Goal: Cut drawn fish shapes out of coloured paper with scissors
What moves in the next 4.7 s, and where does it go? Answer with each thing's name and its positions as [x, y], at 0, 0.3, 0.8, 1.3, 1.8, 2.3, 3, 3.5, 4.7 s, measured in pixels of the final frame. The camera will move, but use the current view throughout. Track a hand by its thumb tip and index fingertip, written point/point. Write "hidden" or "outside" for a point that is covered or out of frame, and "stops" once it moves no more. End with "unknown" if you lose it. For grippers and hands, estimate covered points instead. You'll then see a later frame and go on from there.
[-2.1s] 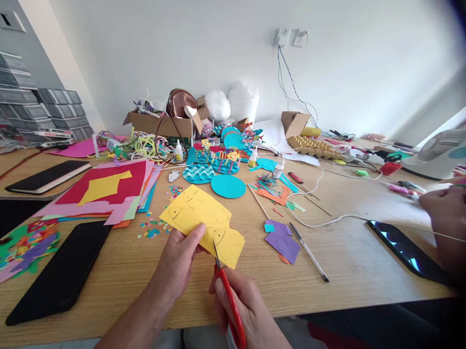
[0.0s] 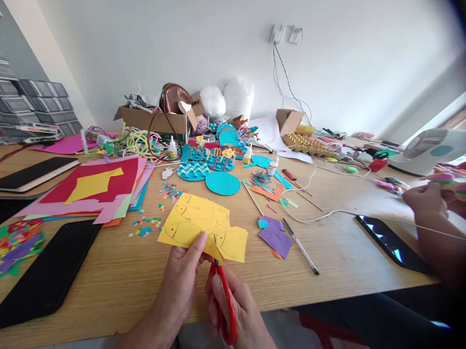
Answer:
yellow paper sheet with fish drawings: [199, 224] [199, 224] [194, 221] [178, 210] [120, 201] [167, 219] [184, 194] [186, 193] [180, 189]
red-handled scissors: [223, 284] [225, 285] [267, 252] [260, 237] [214, 206] [218, 200] [227, 202] [229, 205] [205, 264]
small yellow paper fish cutout: hidden hidden [222, 247] [229, 248] [200, 222] hidden hidden hidden [192, 226]
left hand: [208, 231]/[207, 228] [209, 231]/[206, 223] [203, 229]/[201, 230] [193, 224]/[191, 218] [130, 214]/[119, 199] [165, 231]/[166, 223] [187, 224]/[190, 213] [183, 215]/[184, 201] [183, 211]/[180, 197]
right hand: [214, 273]/[207, 302] [217, 270]/[208, 298] [244, 253]/[249, 253] [237, 243]/[248, 238] [209, 216]/[210, 208] [207, 199]/[209, 208] [206, 206]/[216, 208] [209, 204]/[214, 206] [190, 255]/[204, 275]

